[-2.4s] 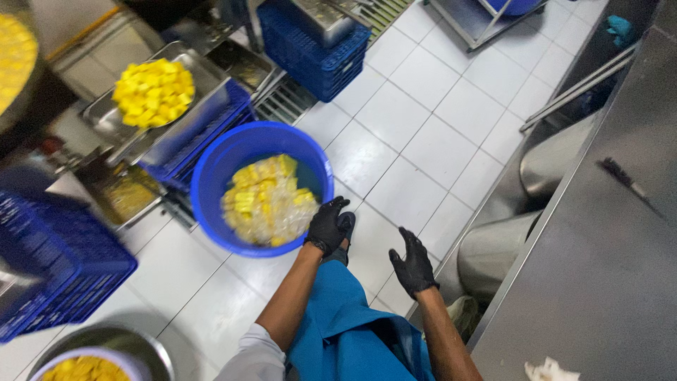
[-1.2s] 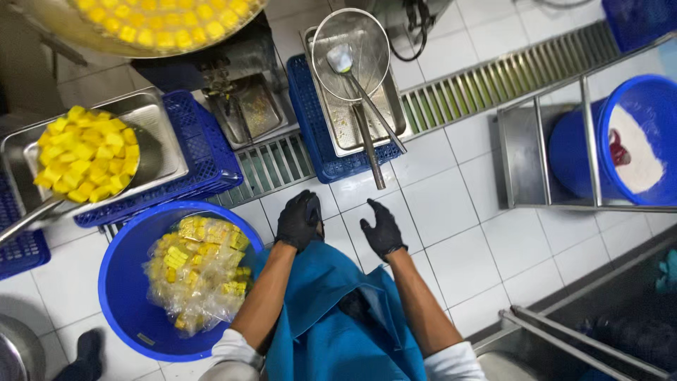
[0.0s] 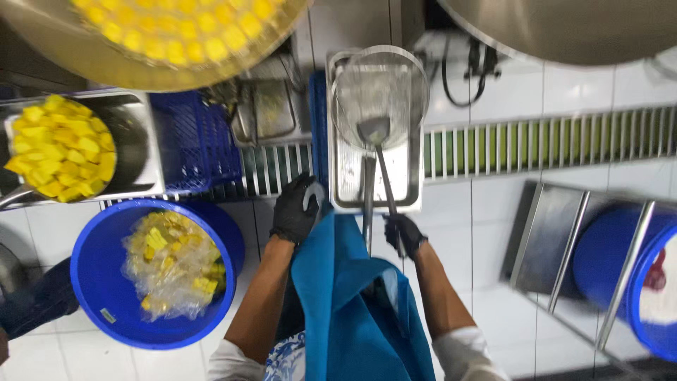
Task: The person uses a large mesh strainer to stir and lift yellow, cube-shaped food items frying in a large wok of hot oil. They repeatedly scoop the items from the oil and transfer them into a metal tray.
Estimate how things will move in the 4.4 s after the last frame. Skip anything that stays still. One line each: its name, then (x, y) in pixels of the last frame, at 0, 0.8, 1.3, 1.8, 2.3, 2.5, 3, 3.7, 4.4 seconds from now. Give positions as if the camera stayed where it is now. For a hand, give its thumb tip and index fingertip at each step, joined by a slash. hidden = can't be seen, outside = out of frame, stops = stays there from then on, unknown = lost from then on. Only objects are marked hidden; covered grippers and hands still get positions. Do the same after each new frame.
long-handled metal spatula: (384, 180) (403, 166) (340, 93) (298, 40) outside outside outside (304, 9) outside
left hand: (312, 199)/(313, 177) (241, 201)/(234, 181) (191, 164)/(181, 137) (167, 154)/(149, 126) (175, 120)/(159, 97) (171, 127)/(160, 104) (158, 111)/(149, 85) (172, 81)/(167, 58) (171, 87)/(167, 68)
right hand: (388, 215)/(389, 220) (424, 219)/(415, 235) (398, 137)/(416, 142) (341, 81)/(348, 81) outside outside outside/(394, 16) (355, 70)/(352, 65) outside

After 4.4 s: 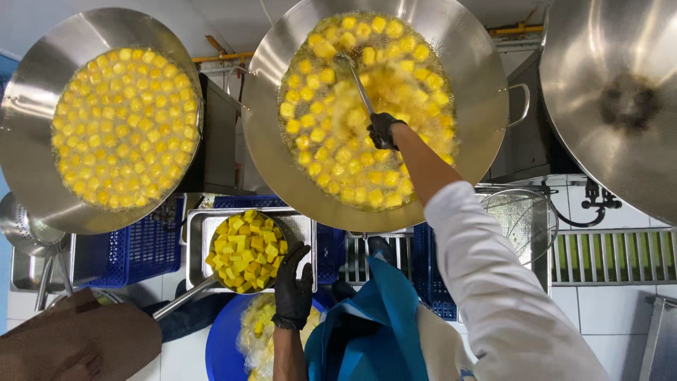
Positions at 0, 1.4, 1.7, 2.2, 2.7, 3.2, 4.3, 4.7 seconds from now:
long-handled metal spatula: (360, 89) (418, 210) (362, 164) (358, 93) (419, 160) (404, 200) (388, 206) (382, 211)
left hand: (307, 264)/(306, 248) (323, 269)/(324, 249) (301, 277)/(298, 258) (290, 285)/(288, 268) (303, 272)/(301, 254) (295, 272)/(295, 256) (292, 272)/(292, 257) (289, 270)/(290, 256)
right hand: (367, 113)/(365, 128) (444, 250)/(456, 254) (396, 206)/(392, 202) (374, 118)/(372, 129) (434, 232)/(435, 239) (433, 267)/(428, 277) (428, 250)/(422, 263) (431, 274)/(426, 282)

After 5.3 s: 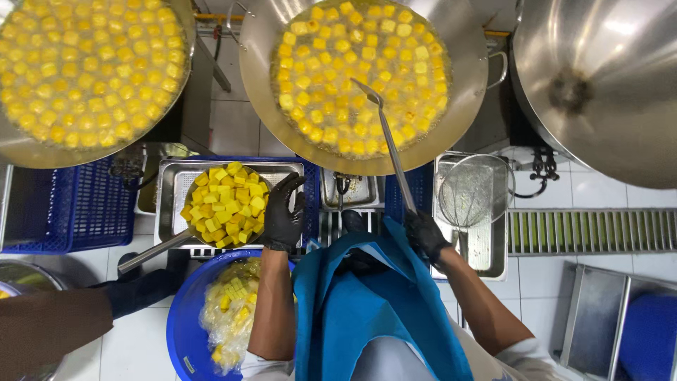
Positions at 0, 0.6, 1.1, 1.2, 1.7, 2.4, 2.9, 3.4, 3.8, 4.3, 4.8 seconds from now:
long-handled metal spatula: (391, 146) (430, 246) (461, 245) (460, 242) (438, 225) (455, 224) stops
fine mesh skimmer with metal handle: hidden hidden hidden hidden hidden (356, 200) (366, 205) (363, 221) (384, 229) (436, 206) (465, 136)
left hand: (302, 196)/(304, 180) (361, 229)/(369, 215) (392, 266)/(401, 252) (395, 266)/(402, 252) (383, 246)/(382, 225) (358, 239)/(353, 225) (357, 247)/(354, 233) (353, 249)/(351, 233) (348, 247)/(342, 231) (363, 224)/(356, 206) (371, 188)/(365, 170)
right hand: (408, 212)/(405, 219) (437, 281)/(428, 291) (460, 283)/(459, 296) (455, 277)/(450, 285) (422, 262)/(430, 245) (362, 224)/(370, 213) (364, 217)/(363, 219) (369, 253)/(370, 256) (400, 270)/(403, 275) (466, 276)/(464, 291) (470, 216)/(463, 216)

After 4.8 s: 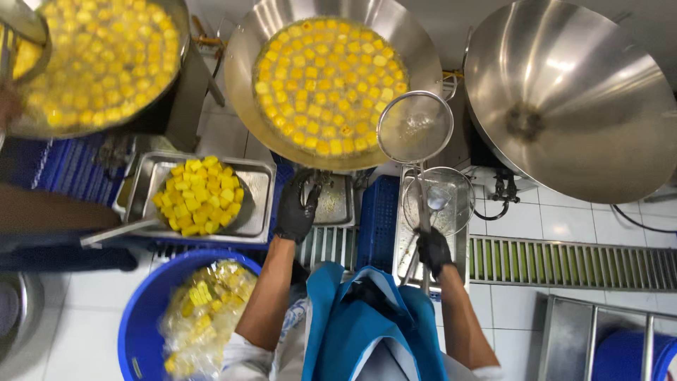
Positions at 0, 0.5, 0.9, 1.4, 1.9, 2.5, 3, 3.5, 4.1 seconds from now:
fine mesh skimmer with metal handle: (418, 156) (425, 120) (408, 108) (360, 131) (312, 149) (338, 143) (416, 121) (413, 126) (361, 139)
left hand: (315, 188)/(309, 170) (295, 177)/(295, 154) (298, 164)/(297, 142) (287, 170)/(284, 149) (265, 174)/(258, 157) (275, 167)/(271, 148) (305, 176)/(304, 156) (316, 170)/(317, 149) (278, 166)/(273, 150)
right hand: (423, 233)/(416, 233) (417, 170)/(425, 173) (402, 160)/(406, 160) (384, 193)/(380, 195) (371, 207)/(370, 199) (382, 202)/(381, 202) (432, 185)/(434, 188) (418, 176)/(414, 182) (397, 199)/(391, 202)

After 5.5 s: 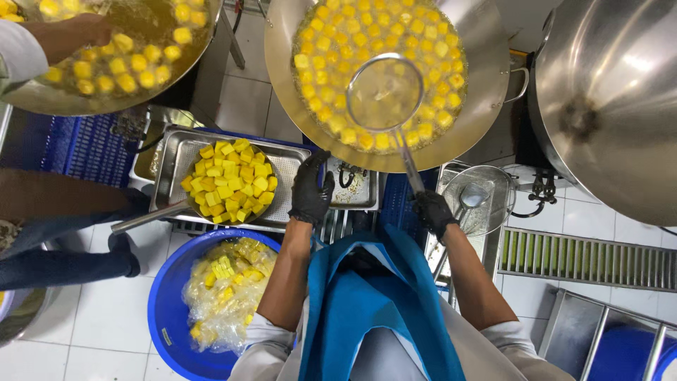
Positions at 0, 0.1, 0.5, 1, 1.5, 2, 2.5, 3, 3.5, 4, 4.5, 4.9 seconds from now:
fine mesh skimmer with metal handle: (394, 119) (379, 127) (375, 140) (446, 117) (367, 89) (384, 67) (335, 63) (336, 68) (321, 82) (362, 104) (420, 133) (416, 131)
left hand: (328, 177)/(326, 153) (328, 177)/(327, 154) (319, 171)/(317, 149) (325, 157)/(326, 132) (338, 146)/(337, 120) (319, 142)/(318, 117) (308, 148)/(307, 121) (294, 156)/(288, 130) (299, 152)/(293, 128) (318, 157)/(315, 136) (344, 163)/(346, 141) (346, 165)/(348, 142)
right hand: (420, 194)/(414, 201) (405, 195)/(401, 199) (407, 191)/(402, 201) (458, 186)/(449, 193) (381, 145)/(376, 154) (396, 137)/(397, 140) (366, 123)/(369, 127) (362, 119)/(358, 126) (366, 138)/(370, 141) (393, 177)/(391, 178) (434, 202)/(431, 206) (423, 196)/(422, 197)

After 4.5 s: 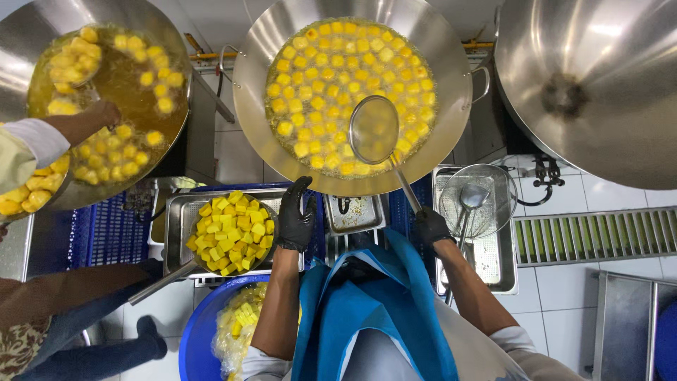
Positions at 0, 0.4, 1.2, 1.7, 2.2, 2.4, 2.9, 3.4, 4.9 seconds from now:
fine mesh skimmer with metal handle: (387, 150) (383, 149) (449, 124) (460, 84) (405, 86) (375, 82) (343, 107) (371, 111) (370, 129)
left hand: (312, 200)/(308, 180) (314, 202)/(309, 181) (317, 201)/(314, 182) (319, 197)/(317, 176) (320, 200)/(313, 184) (315, 209)/(307, 193) (319, 198)/(312, 181) (317, 196)/(312, 176) (297, 196)/(292, 175)
right hand: (418, 211)/(419, 216) (407, 208)/(408, 209) (466, 195)/(463, 197) (471, 143)/(475, 143) (434, 131)/(424, 120) (417, 123)/(417, 123) (383, 138)/(385, 137) (434, 172)/(430, 165) (406, 197)/(403, 200)

